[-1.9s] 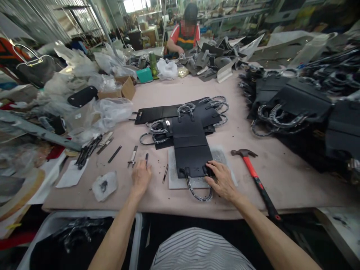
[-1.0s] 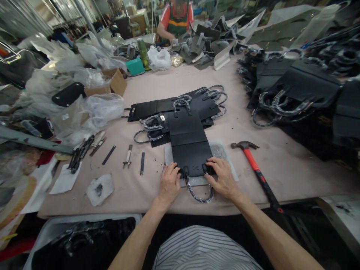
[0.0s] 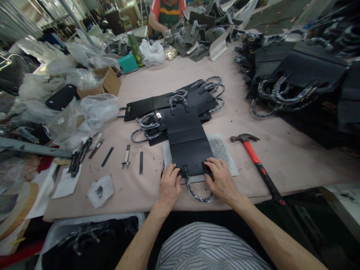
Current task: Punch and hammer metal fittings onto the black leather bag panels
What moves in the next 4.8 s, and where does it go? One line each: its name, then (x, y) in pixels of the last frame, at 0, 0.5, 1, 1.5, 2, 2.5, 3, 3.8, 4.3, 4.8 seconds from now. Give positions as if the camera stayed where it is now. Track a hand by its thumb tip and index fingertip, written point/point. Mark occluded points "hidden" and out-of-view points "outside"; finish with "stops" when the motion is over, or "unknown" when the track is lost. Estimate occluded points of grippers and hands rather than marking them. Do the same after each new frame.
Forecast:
black leather bag panel with wrapped handles: (187, 142) (187, 142) (187, 142) (187, 142) (187, 142) (187, 142) (193, 153) (205, 160) (209, 158) (208, 161)
left hand: (177, 176)/(181, 169) (177, 176)/(181, 170) (176, 175)/(180, 171) (167, 170)/(168, 167) (160, 173)/(161, 169) (156, 169)/(156, 169) (196, 199)/(198, 187) (194, 196)/(204, 195) (220, 199)/(221, 183) (215, 198)/(220, 186)
right hand: (208, 173)/(203, 163) (206, 171)/(203, 163) (205, 170)/(202, 161) (204, 170)/(201, 161) (205, 171)/(202, 162) (205, 170)/(202, 163) (223, 187)/(221, 176) unknown

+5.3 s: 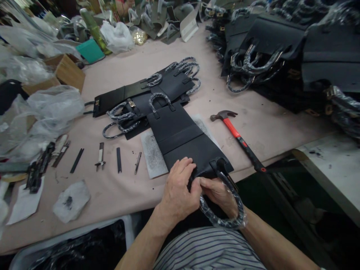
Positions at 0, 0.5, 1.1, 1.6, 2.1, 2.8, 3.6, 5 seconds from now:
black leather bag panel with wrapped handles: (182, 143) (181, 142) (166, 130) (163, 126) stops
flat dark pronged punch: (119, 160) (119, 160) (119, 160) (119, 160) (119, 160) (119, 161) (157, 145) (161, 154)
left hand: (195, 180)/(199, 166) (195, 179)/(199, 165) (151, 135)/(149, 137) (150, 136)/(149, 132) (122, 149)/(123, 150) (121, 165)/(117, 165) (166, 148)/(161, 145) (168, 153)/(167, 151)
right hand: (198, 179)/(196, 175) (197, 176)/(195, 173) (177, 163)/(181, 177) (193, 172)/(195, 175) (180, 149)/(179, 142) (182, 149)/(179, 142) (180, 152)/(179, 140) (180, 151)/(179, 139)

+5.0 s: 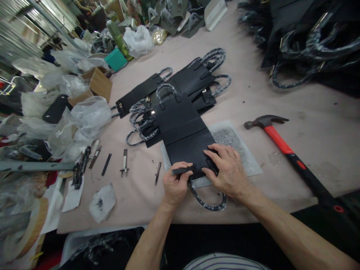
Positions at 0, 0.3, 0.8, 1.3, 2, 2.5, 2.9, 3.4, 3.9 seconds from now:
claw hammer with red and black handle: (290, 154) (290, 154) (290, 154) (290, 154) (294, 158) (286, 164) (264, 169) (264, 177) (268, 176)
flat dark pronged punch: (182, 170) (185, 173) (186, 173) (189, 166) (191, 168) (189, 167) (188, 166) (190, 166) (191, 165)
left hand: (190, 171)/(189, 169) (192, 172)/(191, 171) (192, 172)/(192, 171) (192, 167)/(194, 166) stops
right hand: (205, 167)/(204, 152) (205, 167)/(204, 152) (205, 167)/(204, 152) (206, 168)/(205, 154) (279, 150)/(283, 149) (268, 163)/(267, 173) (245, 177)/(261, 187) (246, 182)/(259, 192) (248, 181)/(253, 187)

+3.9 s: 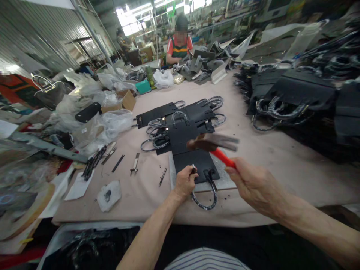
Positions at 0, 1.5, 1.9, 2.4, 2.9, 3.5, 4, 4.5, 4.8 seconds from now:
claw hammer with red and black handle: (238, 171) (222, 174) stops
flat dark pronged punch: (194, 169) (189, 173) (179, 168) (186, 171) (185, 171) (182, 170) (185, 172) stops
left hand: (194, 175)/(197, 173) (193, 174)/(194, 171) (185, 168)/(186, 168) (190, 173)/(192, 172) (190, 172)/(191, 171) (189, 171)/(185, 167) (190, 173)/(190, 171) stops
right hand: (227, 168)/(231, 176) (209, 166)/(216, 167) stops

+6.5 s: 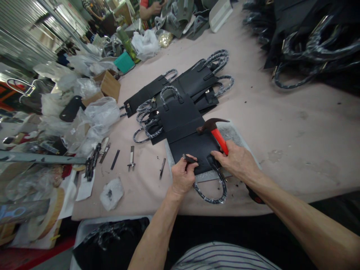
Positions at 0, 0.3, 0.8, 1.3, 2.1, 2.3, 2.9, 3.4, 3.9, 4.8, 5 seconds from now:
claw hammer with red and black handle: (231, 158) (233, 157) (244, 167) (271, 170) (225, 155) (226, 154) (227, 154) (227, 154) (227, 155) (227, 154) (234, 147)
flat dark pronged punch: (190, 159) (194, 161) (193, 161) (194, 160) (185, 162) (194, 170) (182, 160) (184, 159) (185, 158) (189, 156) (190, 158)
right hand: (215, 151)/(222, 149) (218, 146)/(222, 152) (227, 170)/(242, 175) (238, 172)/(249, 179) (212, 150)/(218, 147) (212, 150)/(219, 147) (211, 151)/(219, 148) (211, 150)/(219, 148) (211, 151)/(219, 148) (211, 148)/(218, 147) (220, 140)/(222, 148)

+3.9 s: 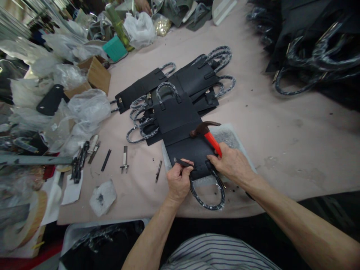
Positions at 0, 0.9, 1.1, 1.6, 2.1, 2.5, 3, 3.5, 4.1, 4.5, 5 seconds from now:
claw hammer with red and black handle: (225, 160) (226, 160) (235, 156) (249, 178) (268, 185) (282, 191) (226, 158) (219, 158) stops
flat dark pronged punch: (183, 164) (188, 162) (190, 164) (192, 165) (193, 167) (193, 164) (191, 167) (193, 174) (181, 166) (182, 167) (188, 166)
left hand: (189, 166)/(191, 163) (192, 167)/(195, 165) (194, 168)/(196, 167) (194, 169)/(197, 168) (195, 170)/(198, 167) (195, 169)/(198, 166) (197, 170)/(197, 164) (196, 173)/(198, 170) (186, 167)/(188, 165) (189, 169)/(191, 167) (195, 167)/(196, 165)
right hand: (210, 155)/(218, 152) (210, 153)/(216, 152) (221, 147)/(223, 155) (229, 180)/(242, 181) (239, 189)/(251, 192) (245, 185)/(252, 189) (210, 153)/(215, 152) (208, 156)/(214, 150) stops

